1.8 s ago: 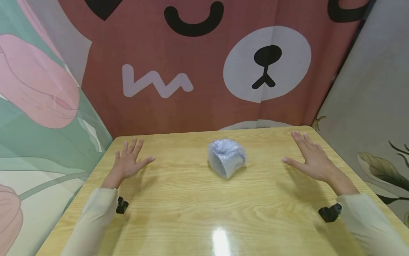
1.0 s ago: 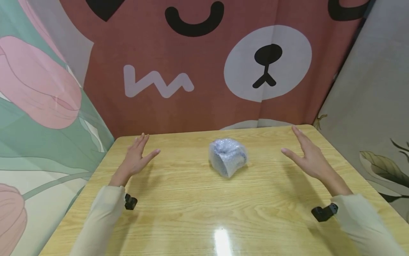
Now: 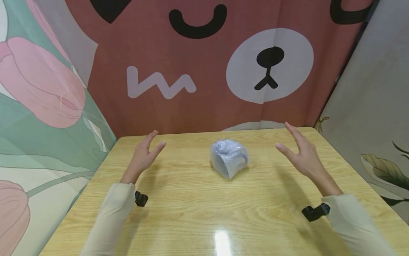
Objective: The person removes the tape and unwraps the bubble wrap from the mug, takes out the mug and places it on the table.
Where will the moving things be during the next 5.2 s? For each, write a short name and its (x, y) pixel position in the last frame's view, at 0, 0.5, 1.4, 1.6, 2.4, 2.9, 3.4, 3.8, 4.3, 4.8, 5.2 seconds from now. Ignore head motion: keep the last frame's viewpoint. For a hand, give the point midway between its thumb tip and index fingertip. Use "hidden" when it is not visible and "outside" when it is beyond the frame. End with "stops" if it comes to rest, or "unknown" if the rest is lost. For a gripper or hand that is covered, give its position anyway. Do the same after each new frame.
left hand: (162, 137) (169, 135) (178, 133) (179, 134) (189, 134) (192, 135) (199, 138) (204, 140) (208, 142) (211, 142) (214, 142)
right hand: (284, 134) (274, 135) (261, 137) (258, 137) (248, 141) (244, 144) (241, 145) (238, 146) (236, 147) stops

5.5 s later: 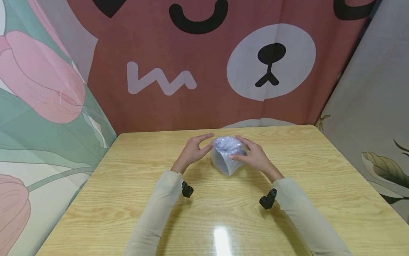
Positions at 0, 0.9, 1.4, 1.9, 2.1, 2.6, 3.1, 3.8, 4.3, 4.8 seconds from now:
left hand: (216, 140) (220, 142) (222, 143) (219, 147) (219, 147) (219, 148) (220, 149) (220, 149) (220, 145) (218, 143)

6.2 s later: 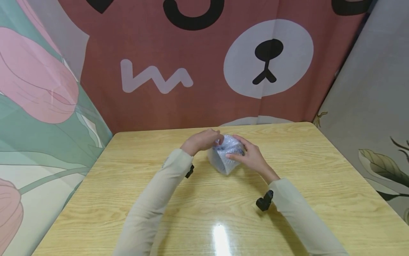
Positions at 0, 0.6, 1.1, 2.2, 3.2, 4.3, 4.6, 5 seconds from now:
left hand: (222, 146) (220, 145) (220, 145) (215, 142) (213, 140) (217, 143) stops

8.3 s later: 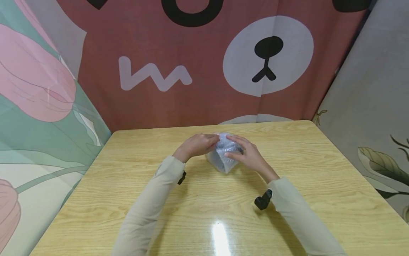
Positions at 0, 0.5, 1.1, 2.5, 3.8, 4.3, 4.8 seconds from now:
left hand: (219, 143) (220, 137) (217, 134) (204, 124) (200, 131) (198, 134) (196, 137)

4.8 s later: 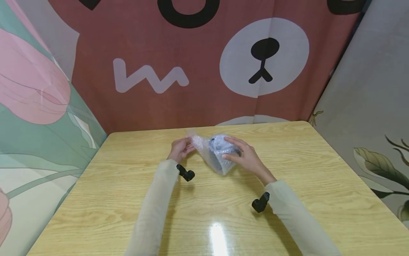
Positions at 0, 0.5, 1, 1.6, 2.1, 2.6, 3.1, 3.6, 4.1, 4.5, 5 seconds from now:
left hand: (193, 138) (192, 141) (191, 144) (189, 142) (182, 135) (191, 128) (203, 131) unknown

